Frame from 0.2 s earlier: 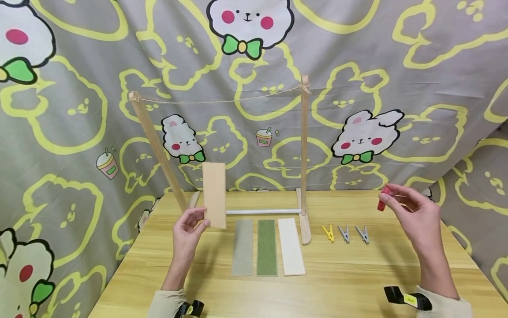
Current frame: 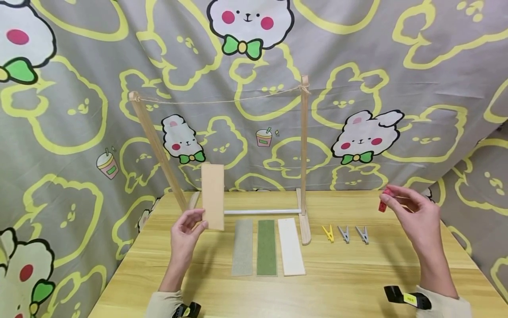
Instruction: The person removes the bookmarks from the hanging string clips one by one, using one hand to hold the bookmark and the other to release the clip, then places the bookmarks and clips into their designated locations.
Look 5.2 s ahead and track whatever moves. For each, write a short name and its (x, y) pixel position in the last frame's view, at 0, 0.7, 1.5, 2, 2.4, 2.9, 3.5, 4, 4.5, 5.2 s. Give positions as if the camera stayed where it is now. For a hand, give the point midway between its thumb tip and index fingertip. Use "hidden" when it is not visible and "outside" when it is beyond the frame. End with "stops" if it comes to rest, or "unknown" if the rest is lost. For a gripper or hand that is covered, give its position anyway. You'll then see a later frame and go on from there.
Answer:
tan bookmark: (213, 197) (213, 203) (213, 211) (211, 216) (211, 219) (210, 226) (211, 234) (212, 238) (213, 243) (214, 247)
red clothespin: (384, 200) (388, 204) (387, 214) (384, 217) (382, 225) (382, 231) (383, 235) (382, 237) stops
left hand: (204, 220) (204, 225) (204, 232) (203, 236) (203, 239) (201, 245) (202, 252) (203, 255) (204, 259) (205, 261)
right hand: (389, 194) (393, 198) (390, 206) (386, 210) (383, 219) (380, 223) (382, 228) (380, 230) (381, 230) (382, 221)

